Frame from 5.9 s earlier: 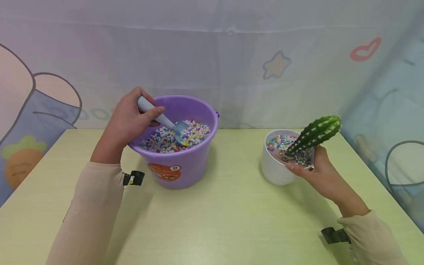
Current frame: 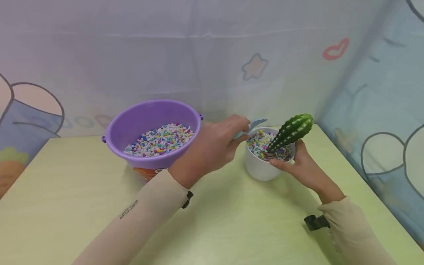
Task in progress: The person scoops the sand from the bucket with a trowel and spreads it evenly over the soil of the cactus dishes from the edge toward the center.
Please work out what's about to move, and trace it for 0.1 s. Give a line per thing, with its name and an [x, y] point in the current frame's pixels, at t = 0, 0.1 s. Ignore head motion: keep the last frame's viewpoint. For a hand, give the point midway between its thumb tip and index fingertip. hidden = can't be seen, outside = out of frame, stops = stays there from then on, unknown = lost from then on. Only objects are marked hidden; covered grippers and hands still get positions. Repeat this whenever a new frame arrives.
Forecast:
light blue trowel: [248, 129] [239, 124]

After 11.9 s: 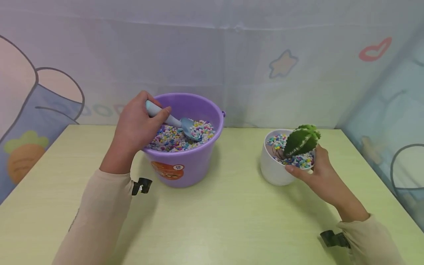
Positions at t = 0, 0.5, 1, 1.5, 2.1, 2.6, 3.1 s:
right hand: [285, 151] [294, 148] stops

